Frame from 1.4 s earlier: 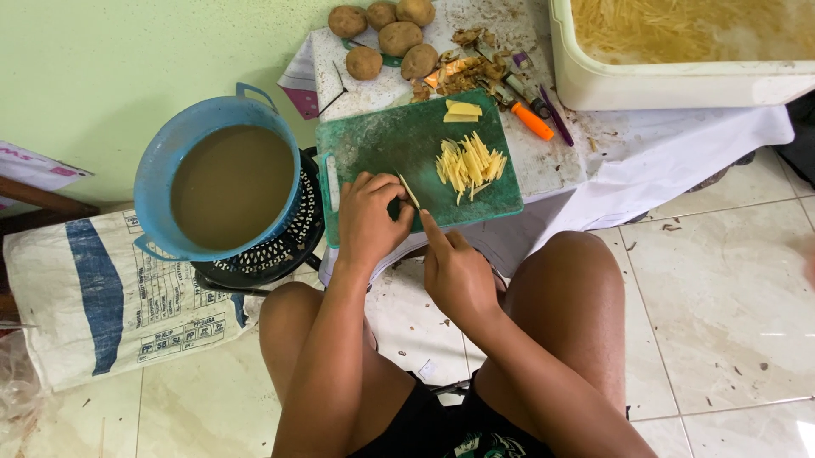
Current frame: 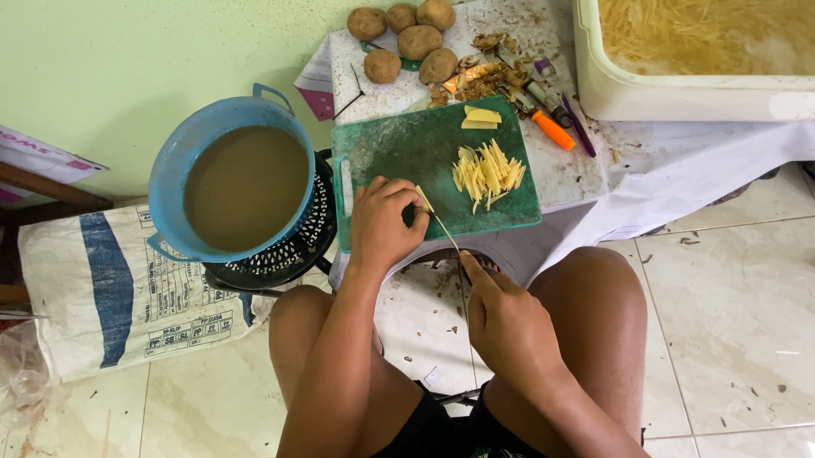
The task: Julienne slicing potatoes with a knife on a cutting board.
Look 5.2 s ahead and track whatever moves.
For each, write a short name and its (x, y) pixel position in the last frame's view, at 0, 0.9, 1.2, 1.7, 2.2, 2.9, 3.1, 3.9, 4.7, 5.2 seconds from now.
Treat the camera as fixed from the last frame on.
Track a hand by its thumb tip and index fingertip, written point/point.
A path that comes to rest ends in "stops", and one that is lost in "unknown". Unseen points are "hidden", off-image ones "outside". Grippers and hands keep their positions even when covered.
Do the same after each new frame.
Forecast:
small kitchen knife: (450, 238) (439, 225) (428, 208) (436, 218) (464, 196) (429, 209) stops
right hand: (481, 297)/(469, 257) (465, 272)/(450, 237) (452, 256)/(438, 219) (462, 267)/(449, 231) (483, 247)/(472, 209) (455, 259)/(442, 223) stops

